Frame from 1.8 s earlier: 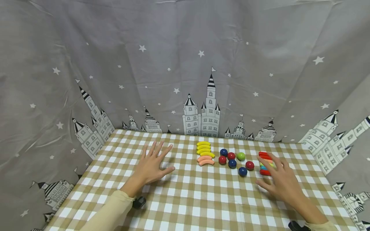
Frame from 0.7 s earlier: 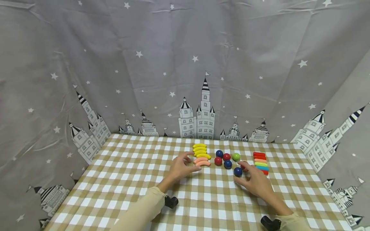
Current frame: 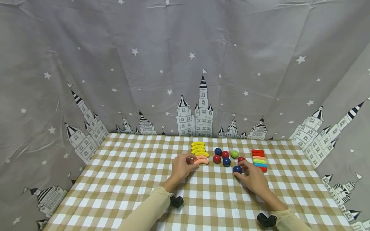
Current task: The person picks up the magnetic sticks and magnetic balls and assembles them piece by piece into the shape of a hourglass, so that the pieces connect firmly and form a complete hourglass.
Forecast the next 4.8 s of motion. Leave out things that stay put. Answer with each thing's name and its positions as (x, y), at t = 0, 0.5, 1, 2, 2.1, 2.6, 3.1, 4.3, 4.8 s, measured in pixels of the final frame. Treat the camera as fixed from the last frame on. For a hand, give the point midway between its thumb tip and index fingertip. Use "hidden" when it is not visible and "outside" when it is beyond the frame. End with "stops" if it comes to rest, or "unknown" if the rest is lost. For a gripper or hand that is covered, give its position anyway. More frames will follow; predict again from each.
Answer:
pink curved magnetic stick: (201, 161) (201, 163) (200, 171) (202, 172) (201, 171) (197, 171) stops
blue magnetic ball: (238, 169) (238, 172) (239, 174) (240, 174) (239, 175) (229, 174) (212, 172) (204, 171) (204, 171)
left hand: (191, 161) (191, 164) (191, 171) (199, 170) (198, 170) (195, 170) stops
right hand: (229, 169) (230, 172) (230, 174) (232, 174) (231, 174) (221, 174) (204, 172) (197, 171) (197, 171)

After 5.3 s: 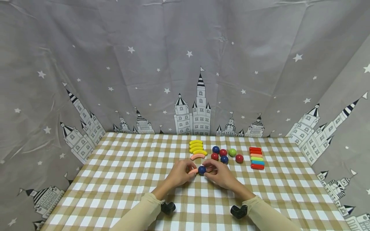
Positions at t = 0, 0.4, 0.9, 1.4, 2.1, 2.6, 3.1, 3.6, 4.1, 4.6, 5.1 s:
pink curved magnetic stick: (193, 171) (193, 171) (189, 172) (182, 174) (183, 174) (179, 183) (178, 184) (180, 186) stops
pink curved magnetic stick: (198, 156) (198, 156) (198, 156) (198, 156) (197, 156) (197, 158) (199, 163) (203, 168) stops
blue magnetic ball: (202, 170) (202, 170) (198, 170) (191, 171) stops
left hand: (191, 170) (190, 171) (186, 172) (178, 172) (186, 170) stops
right hand: (196, 169) (199, 168) (199, 166) (194, 159) (190, 157) (190, 158) (191, 162) (194, 167) stops

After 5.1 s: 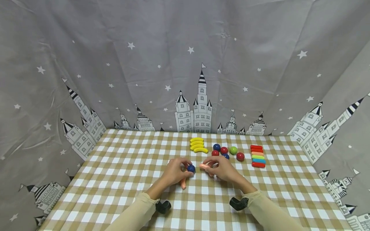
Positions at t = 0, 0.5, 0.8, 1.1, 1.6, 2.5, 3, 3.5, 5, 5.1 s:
pink curved magnetic stick: (205, 167) (200, 168) (201, 169) (201, 169) (201, 169) (199, 169) (196, 166) stops
blue magnetic ball: (191, 169) (191, 169) (191, 169) (192, 169) (191, 169) (189, 169) (185, 170) (182, 171) hidden hidden
right hand: (195, 166) (193, 168) (194, 168) (194, 168) (194, 168) (198, 164) (211, 159) (216, 158) (214, 161) (214, 161)

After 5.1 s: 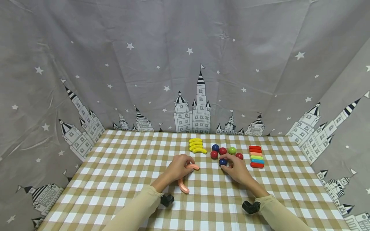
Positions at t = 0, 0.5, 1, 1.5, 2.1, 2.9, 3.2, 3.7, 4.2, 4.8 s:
pink curved magnetic stick: (193, 166) (191, 165) (190, 165) (189, 165) (189, 165) (186, 167) stops
blue magnetic ball: (223, 162) (223, 164) (216, 166) (203, 167) (200, 168) (197, 167) (196, 168) (192, 168) stops
left hand: (188, 166) (187, 165) (186, 165) (185, 165) (185, 165) (182, 166) (181, 167) (177, 168) (176, 168) (185, 165)
right hand: (213, 162) (213, 163) (207, 165) (195, 167) (192, 167) (190, 166) (189, 166) (189, 159) (190, 153) (191, 153)

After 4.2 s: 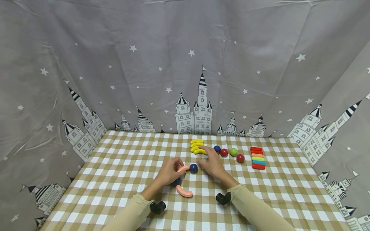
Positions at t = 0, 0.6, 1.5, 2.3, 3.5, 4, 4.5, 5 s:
pink curved magnetic stick: (183, 192) (184, 193) (182, 195) (180, 196) (189, 198) (189, 197) (190, 198) (193, 198)
pink curved magnetic stick: (183, 169) (185, 168) (184, 170) (183, 170) (184, 171) (184, 171) (184, 172) (181, 178)
blue magnetic ball: (177, 182) (178, 183) (174, 185) (173, 186) (179, 189) (178, 188) (179, 190) (181, 190)
yellow curved magnetic stick: (201, 151) (201, 153) (198, 157) (207, 168) (212, 169) stops
left hand: (178, 169) (186, 166) stops
right hand: (191, 154) (192, 154) (193, 158) (202, 169) (204, 169) stops

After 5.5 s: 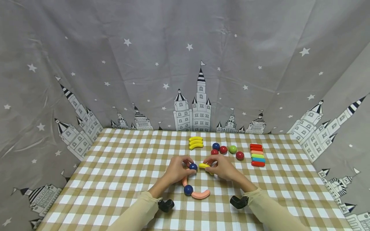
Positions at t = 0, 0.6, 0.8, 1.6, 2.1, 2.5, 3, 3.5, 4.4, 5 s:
right hand: (197, 166) (196, 167) (195, 166) (196, 166) (196, 166) (199, 165) (206, 159) (208, 155) (207, 154) (206, 157)

